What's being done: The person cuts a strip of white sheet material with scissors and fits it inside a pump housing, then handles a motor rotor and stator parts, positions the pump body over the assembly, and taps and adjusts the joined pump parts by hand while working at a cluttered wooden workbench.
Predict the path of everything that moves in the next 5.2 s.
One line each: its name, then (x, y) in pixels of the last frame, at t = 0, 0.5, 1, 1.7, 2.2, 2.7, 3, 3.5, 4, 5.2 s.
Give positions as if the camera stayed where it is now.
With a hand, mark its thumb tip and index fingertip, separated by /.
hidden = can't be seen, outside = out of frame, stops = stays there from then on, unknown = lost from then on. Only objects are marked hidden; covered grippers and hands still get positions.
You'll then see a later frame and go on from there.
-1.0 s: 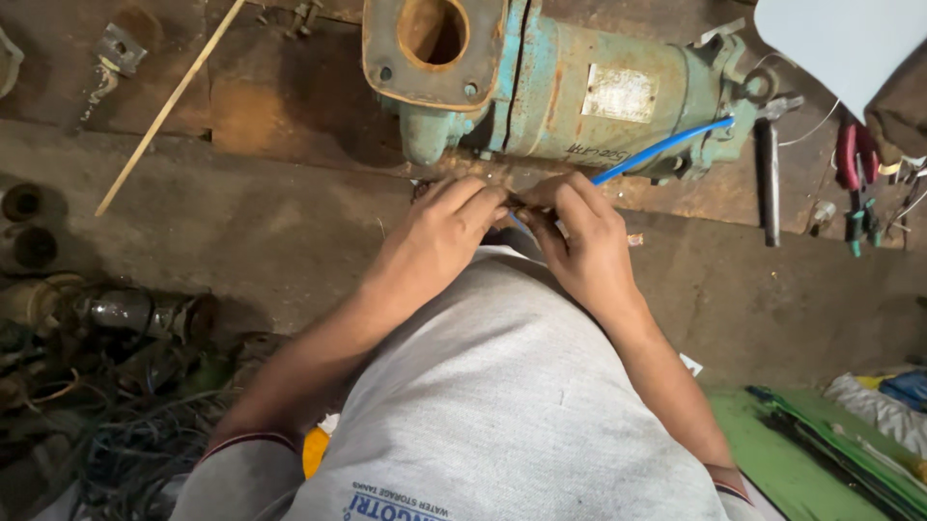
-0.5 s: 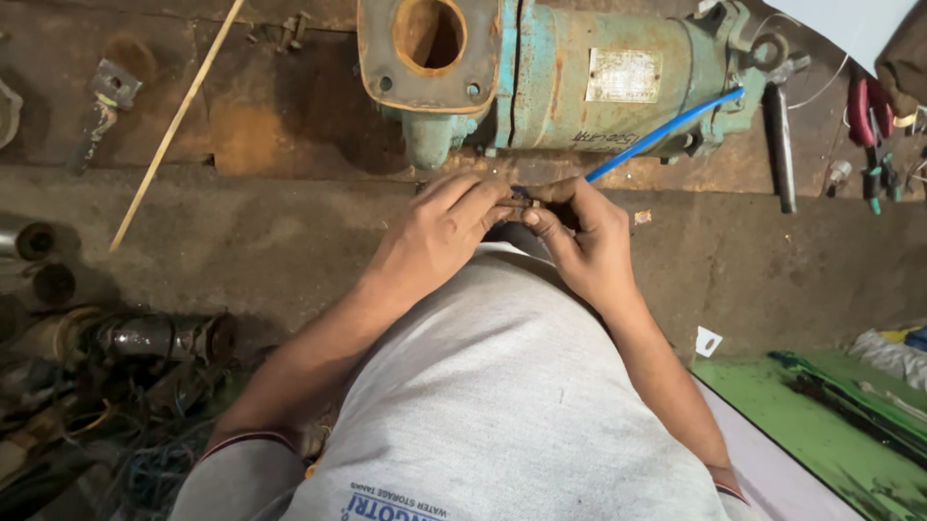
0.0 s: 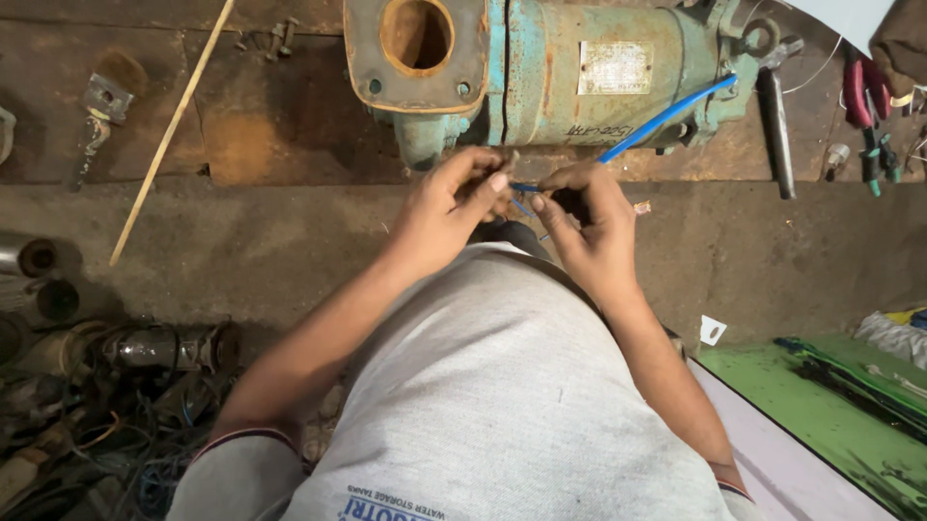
small metal bolt: (510, 162) (495, 153) (480, 143) (522, 159) (530, 148) (539, 137) hidden hidden hidden hidden
small metal nut: (533, 201) (535, 201) (537, 201) (537, 183) (506, 184) (478, 185) (476, 180) (473, 171) (469, 161) hidden
left hand: (501, 181)/(505, 171) (472, 163)/(465, 153) (478, 153)/(472, 134) (525, 170)/(524, 173) (497, 186)/(493, 180) (475, 188)/(469, 180) (471, 191)/(468, 184) (494, 211)/(505, 178) (467, 170)/(464, 146) (461, 128)/(466, 105)
right hand: (537, 198)/(554, 183) (542, 202)/(554, 191) (539, 207)/(548, 194) (539, 199)/(550, 179) (545, 157)/(540, 134) (540, 142)/(552, 127) (527, 141)/(531, 136) (503, 198)/(512, 164) (524, 145)/(528, 127) (525, 134)/(520, 114)

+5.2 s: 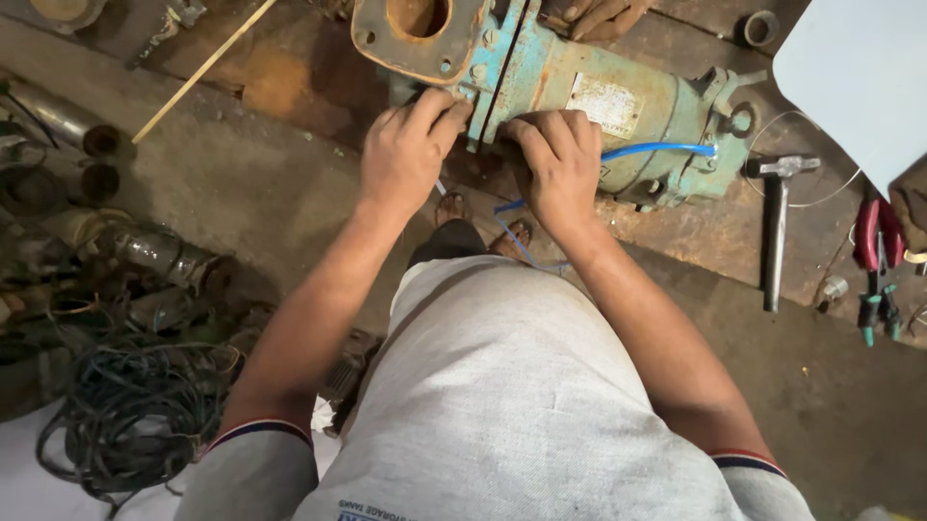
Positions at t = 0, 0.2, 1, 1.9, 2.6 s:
left hand: (456, 124)/(465, 104) (453, 126)/(463, 108) (452, 136)/(469, 112) (458, 136)/(468, 121) (464, 136)/(471, 123)

